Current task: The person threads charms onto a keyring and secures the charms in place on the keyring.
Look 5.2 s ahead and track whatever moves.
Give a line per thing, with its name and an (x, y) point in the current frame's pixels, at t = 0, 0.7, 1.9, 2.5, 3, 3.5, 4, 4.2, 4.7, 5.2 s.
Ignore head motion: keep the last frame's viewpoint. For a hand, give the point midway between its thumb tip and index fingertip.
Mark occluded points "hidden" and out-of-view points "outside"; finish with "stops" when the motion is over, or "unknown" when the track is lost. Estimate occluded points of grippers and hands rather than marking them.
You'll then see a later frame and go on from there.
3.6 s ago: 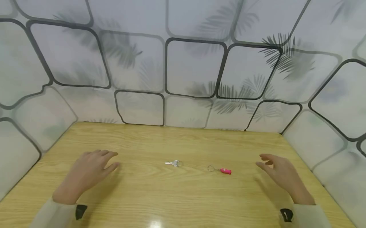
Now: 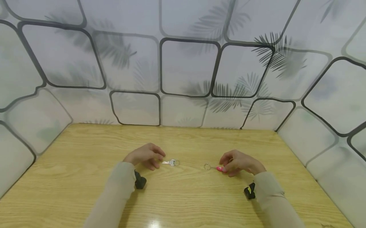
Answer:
silver key with small ring: (171, 163) (171, 163) (173, 163) (170, 161) (168, 158) (166, 159) (166, 160) (165, 160) (162, 164) (163, 163)
keyring with pink charm: (218, 168) (218, 169) (220, 168) (222, 169) (223, 168) (226, 170) stops
left hand: (164, 157) (168, 160) (169, 165) (168, 161) (167, 158) (170, 157) stops

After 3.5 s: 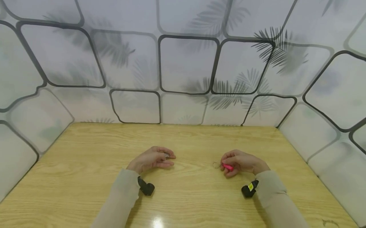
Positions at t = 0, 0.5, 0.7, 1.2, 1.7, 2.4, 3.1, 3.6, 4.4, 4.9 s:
silver key with small ring: (167, 156) (167, 157) (166, 158) (163, 161) (164, 161) (166, 160) (171, 167) (175, 167) (182, 171) (184, 171)
keyring with pink charm: (226, 167) (231, 168) (231, 167) (229, 167) (229, 167) (229, 166) (229, 167) (224, 169) (219, 171) (217, 172)
left hand: (171, 155) (172, 154) (172, 154) (172, 154) (172, 155) (171, 156) (176, 163) (180, 164) (188, 167) (190, 167)
right hand: (221, 164) (222, 165) (222, 165) (220, 164) (220, 164) (219, 163) (216, 163) (213, 165) (208, 167) (205, 169)

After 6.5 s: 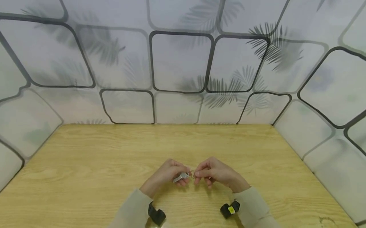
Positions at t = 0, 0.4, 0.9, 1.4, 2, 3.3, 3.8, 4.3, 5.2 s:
keyring with pink charm: (206, 177) (205, 177) (205, 174) (203, 171) (203, 171) (203, 173) (192, 182) (193, 183) (192, 175)
right hand: (194, 175) (194, 174) (194, 170) (194, 166) (193, 164) (193, 167) (193, 169) (194, 169) (195, 164)

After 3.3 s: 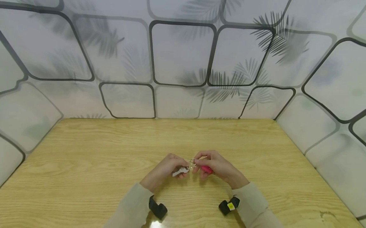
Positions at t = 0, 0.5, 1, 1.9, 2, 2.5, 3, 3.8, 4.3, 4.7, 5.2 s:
silver key with small ring: (181, 171) (182, 172) (183, 172) (182, 169) (183, 169) (184, 171) (183, 172) (183, 172) (183, 168) (183, 164) (182, 161)
keyring with pink charm: (205, 168) (193, 177) (194, 178) (193, 170) (193, 169) (193, 167) (193, 168) (192, 170) (195, 168) (205, 174) (211, 168)
left hand: (189, 168) (189, 169) (190, 169) (189, 165) (190, 166) (191, 169) (191, 168) (190, 170) (188, 165) (186, 161) (182, 160)
right hand: (194, 163) (194, 164) (195, 164) (197, 159) (197, 159) (195, 160) (195, 160) (195, 159) (195, 160) (199, 160) (202, 163)

